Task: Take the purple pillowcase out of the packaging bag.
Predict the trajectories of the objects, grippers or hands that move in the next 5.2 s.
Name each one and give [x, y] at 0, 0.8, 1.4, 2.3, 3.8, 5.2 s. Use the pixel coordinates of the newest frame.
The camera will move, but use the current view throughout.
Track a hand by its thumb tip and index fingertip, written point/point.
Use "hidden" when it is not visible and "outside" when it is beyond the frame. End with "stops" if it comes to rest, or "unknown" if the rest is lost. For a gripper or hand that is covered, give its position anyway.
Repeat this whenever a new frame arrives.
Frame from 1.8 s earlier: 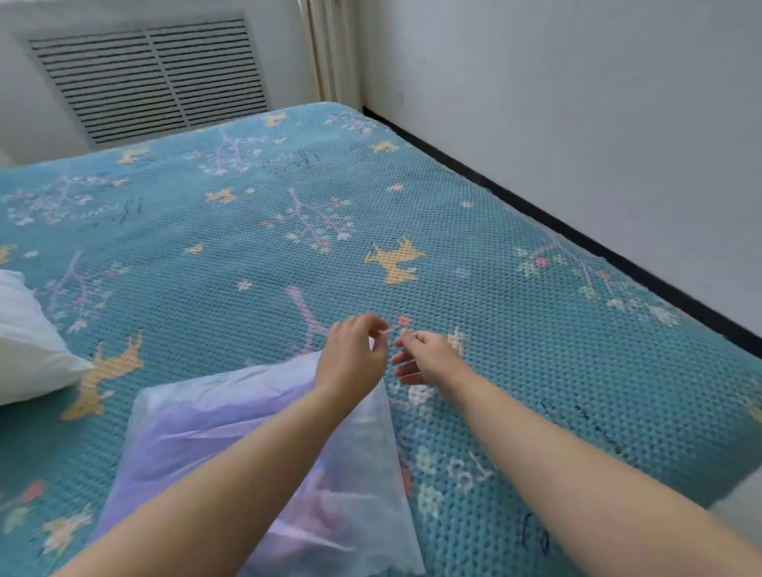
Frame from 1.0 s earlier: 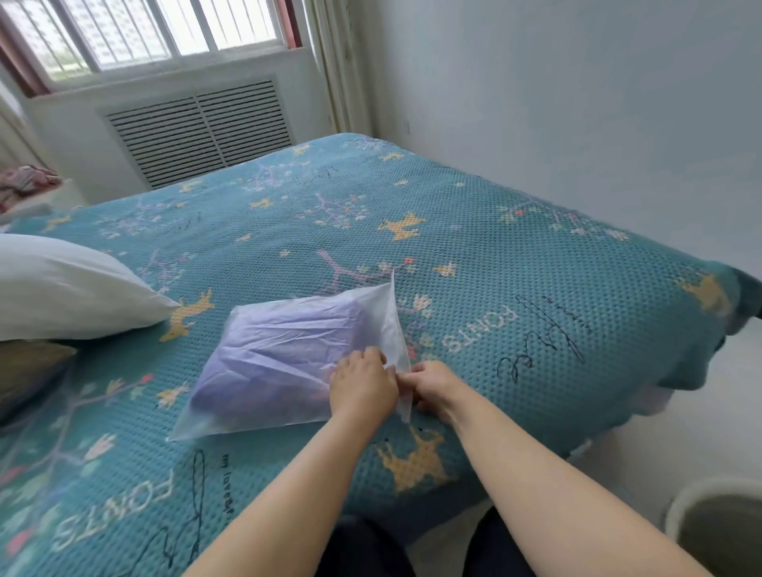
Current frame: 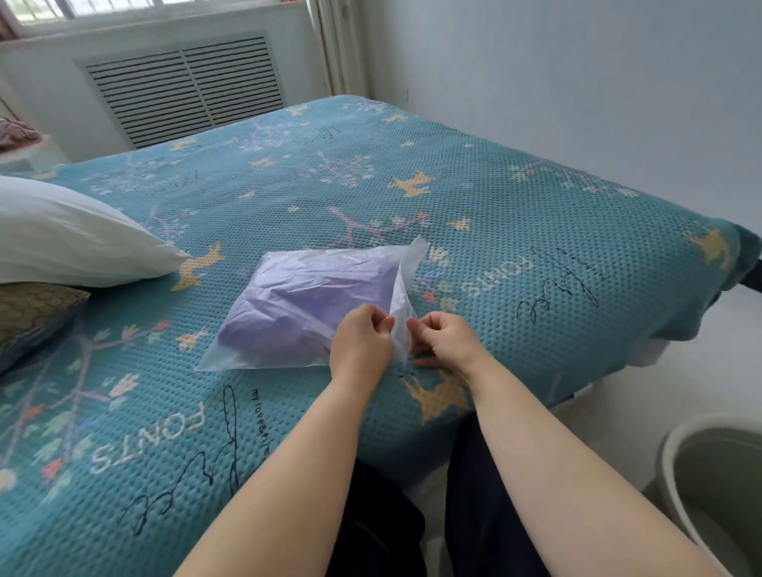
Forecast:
translucent plastic packaging bag: [316, 307] [309, 303] [313, 305] [321, 312] [305, 305] [369, 339]
purple floral pillowcase: [307, 307] [307, 307] [307, 307] [307, 307] [307, 307] [429, 315]
left hand: [386, 318]/[384, 330] [387, 303]/[391, 326] [386, 307]/[397, 322] [382, 331]/[374, 348] [307, 300]/[325, 318] [365, 314]/[341, 306]
right hand: [405, 316]/[415, 332] [392, 307]/[390, 327] [388, 309]/[383, 331] [409, 342]/[415, 347] [436, 302]/[445, 310] [477, 322]/[482, 323]

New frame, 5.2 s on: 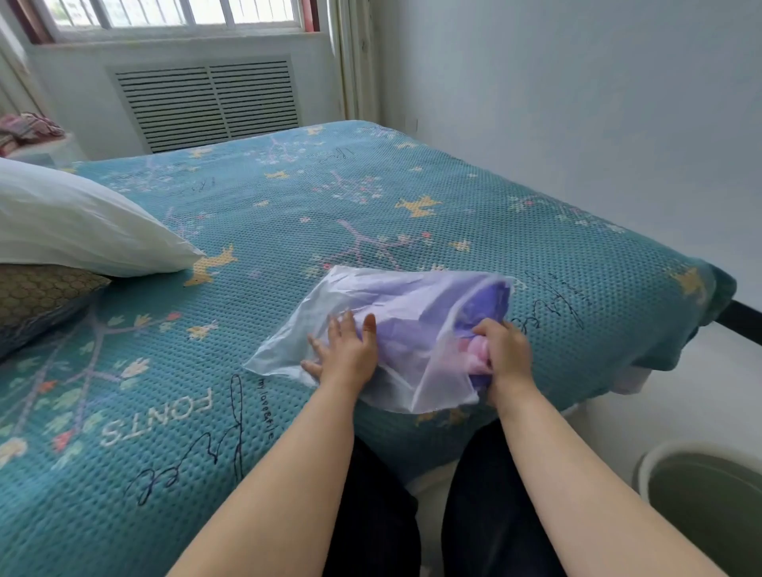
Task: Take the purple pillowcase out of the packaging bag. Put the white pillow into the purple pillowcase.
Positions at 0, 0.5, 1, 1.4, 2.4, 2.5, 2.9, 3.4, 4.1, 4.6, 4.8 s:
translucent plastic packaging bag: [375, 337] [379, 336] [408, 376] [427, 356] [521, 292] [510, 290] stops
purple floral pillowcase: [429, 324] [615, 305] [383, 334] [373, 328] [494, 239] [496, 239] [402, 208] [328, 323] [282, 331] [258, 350] [263, 349]
second purple floral pillowcase, folded: hidden [558, 345] [401, 398] [390, 390] [492, 297] [484, 271] stops
left hand: [370, 316]/[348, 309] [380, 333]/[345, 322] [282, 303]/[285, 306] [335, 347]/[285, 323] [389, 288]/[382, 285] [391, 289]/[382, 288] [303, 265]/[340, 274] [250, 338]/[237, 325] [176, 350]/[186, 347] [260, 342]/[248, 389] [240, 347]/[253, 349]
right hand: [473, 329]/[477, 330] [634, 275]/[644, 296] [350, 263]/[374, 296] [440, 312]/[511, 305] [539, 275]/[544, 278] [538, 266]/[542, 270] [360, 260]/[356, 255] [313, 396]/[296, 351] [241, 363]/[269, 369] [268, 309]/[260, 324] [286, 288]/[275, 296]

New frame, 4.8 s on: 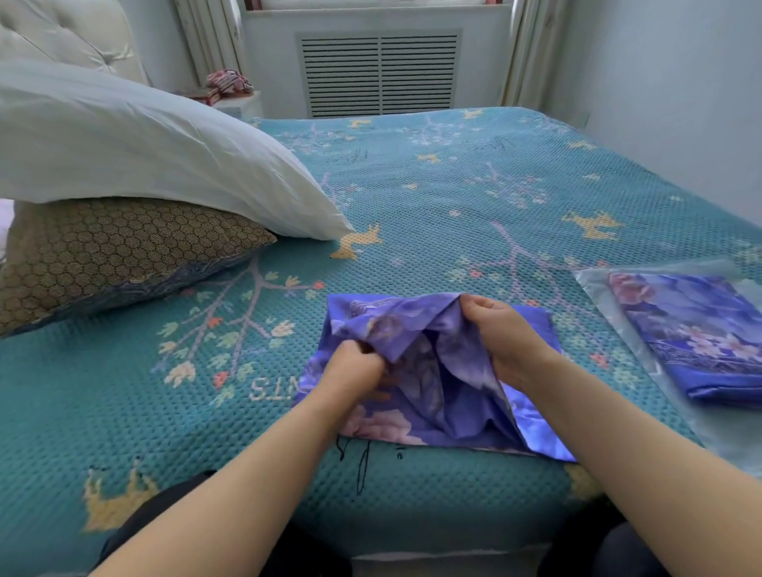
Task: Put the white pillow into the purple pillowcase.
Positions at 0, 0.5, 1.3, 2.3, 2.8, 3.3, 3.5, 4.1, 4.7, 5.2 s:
purple floral pillowcase: [431, 375] [428, 364] [426, 370] [467, 333] [387, 360] [397, 363] [394, 343] [427, 254] [376, 333] [364, 336]
left hand: [389, 350]/[399, 355] [438, 411]/[395, 360] [325, 310]/[309, 331] [387, 323]/[416, 327] [333, 311]/[332, 306] [307, 346]/[290, 333] [283, 314]/[284, 319] [234, 162]/[249, 156] [178, 317]/[156, 332] [144, 365]/[131, 331]
right hand: [451, 300]/[440, 308] [461, 321]/[438, 309] [530, 325]/[536, 333] [463, 200]/[444, 189] [405, 374]/[446, 343] [478, 363]/[454, 357] [533, 272]/[509, 273] [584, 89]/[571, 53] [487, 395]/[516, 392] [408, 386]/[435, 325]

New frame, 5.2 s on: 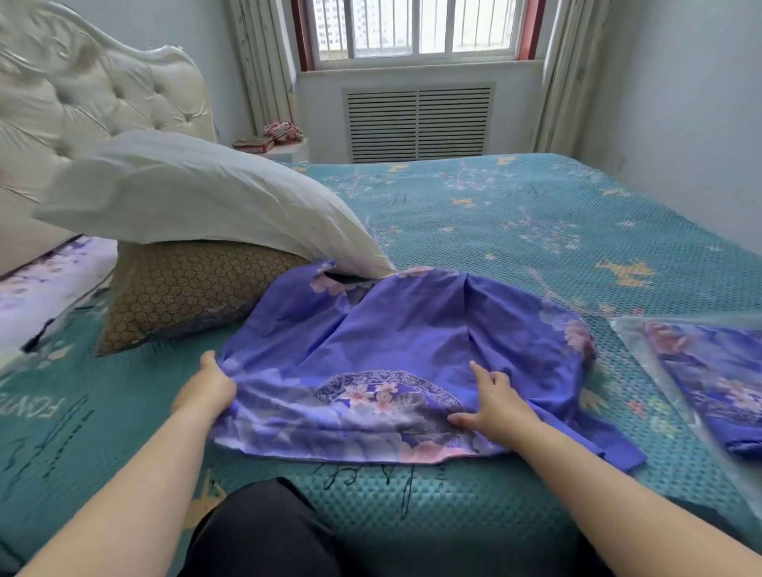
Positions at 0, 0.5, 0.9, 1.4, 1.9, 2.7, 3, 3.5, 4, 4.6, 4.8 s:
purple floral pillowcase: [399, 369] [395, 395] [371, 389] [372, 419] stops
white pillow: [214, 196] [214, 196] [214, 196] [208, 180] [215, 180] [244, 222] [447, 242] [588, 323] [584, 306] [532, 260] [520, 260]
left hand: [220, 385]/[210, 355] [249, 367]/[243, 342] [335, 338]/[329, 329] [286, 232]/[290, 243] [271, 220]/[273, 218] [278, 277]/[237, 247] [384, 223]/[383, 185] [453, 356]/[452, 309] [461, 409]/[472, 341] [400, 330]/[400, 330] [406, 325]/[398, 329]
right hand: [448, 420]/[473, 363] [429, 374]/[433, 368] [369, 325]/[352, 311] [357, 308]/[359, 311] [374, 288]/[372, 286] [355, 269]/[369, 281] [421, 266]/[444, 274] [537, 339]/[501, 306] [548, 338]/[528, 308] [478, 352]/[445, 269] [464, 335]/[441, 271]

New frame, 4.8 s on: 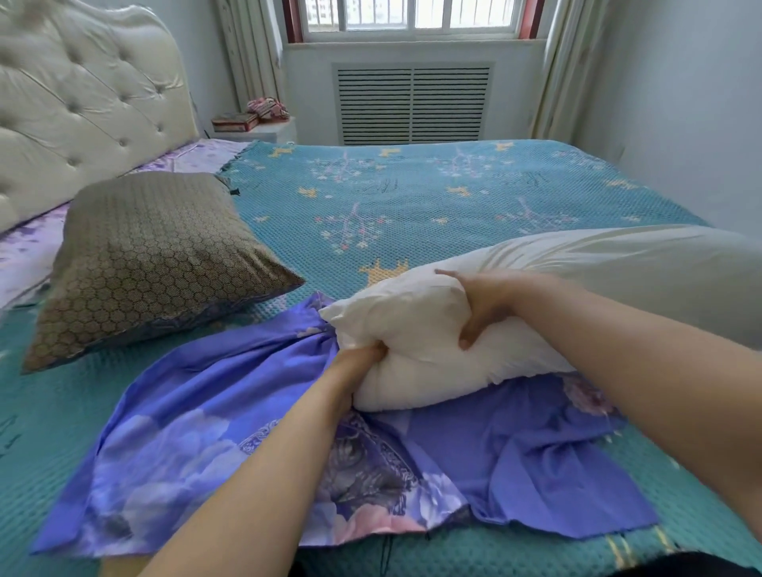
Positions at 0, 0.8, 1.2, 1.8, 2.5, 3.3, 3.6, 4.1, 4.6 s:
purple floral pillowcase: [345, 446] [345, 446] [345, 446] [349, 432] [336, 441] [292, 431] [292, 434] [284, 428] [347, 424]
white pillow: [560, 303] [552, 284] [559, 307] outside outside [725, 444] [759, 474] outside outside
left hand: [392, 338]/[382, 341] [417, 329]/[404, 311] [419, 355]/[390, 325] [359, 382]/[358, 387] [335, 391]/[331, 378] [377, 331]/[384, 345] [312, 320]/[306, 320] [260, 290]/[262, 289] [440, 271]/[451, 290]
right hand: [459, 351]/[434, 274] [441, 337]/[420, 270] [443, 355]/[420, 292] [474, 321]/[460, 285] [478, 354]/[480, 303] [441, 350]/[447, 315] [414, 398]/[418, 354] [410, 439]/[375, 390] [401, 409]/[421, 338]

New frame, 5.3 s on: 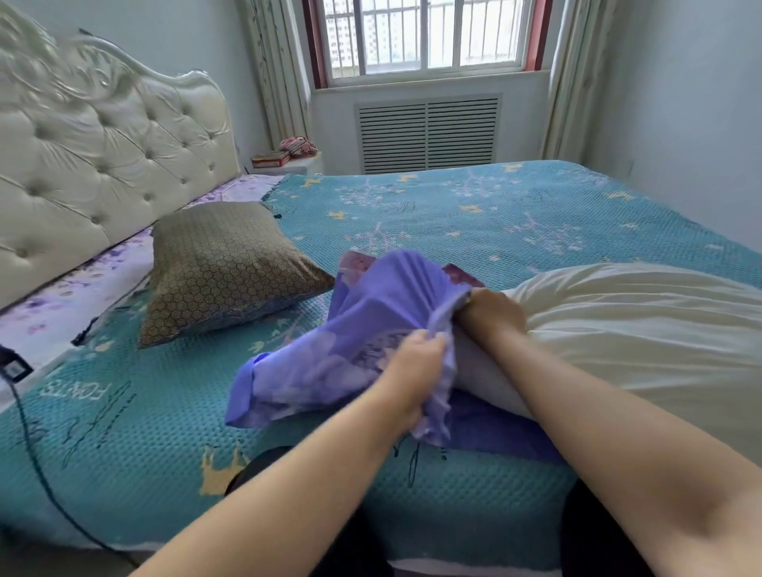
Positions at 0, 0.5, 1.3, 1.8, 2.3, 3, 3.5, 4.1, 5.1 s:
purple floral pillowcase: [369, 339] [378, 339] [363, 336] [447, 305] [421, 353] [425, 377] [416, 352] [434, 371] [428, 347]
white pillow: [613, 351] [599, 357] [603, 359] [608, 164] [407, 302] [412, 312] [413, 317] [417, 317] [424, 311]
left hand: [438, 339]/[442, 344] [451, 324]/[451, 316] [400, 366]/[412, 323] [405, 247]/[408, 244] [343, 345]/[332, 348] [359, 312]/[349, 325] [307, 226]/[316, 228] [378, 292]/[365, 332] [365, 327]/[368, 365]
right hand: [458, 296]/[463, 297] [459, 417]/[452, 364] [461, 369]/[464, 394] [502, 201]/[504, 196] [495, 303]/[516, 291] [484, 312]/[509, 328] [468, 256]/[473, 249] [472, 306]/[468, 329] [521, 347]/[499, 349]

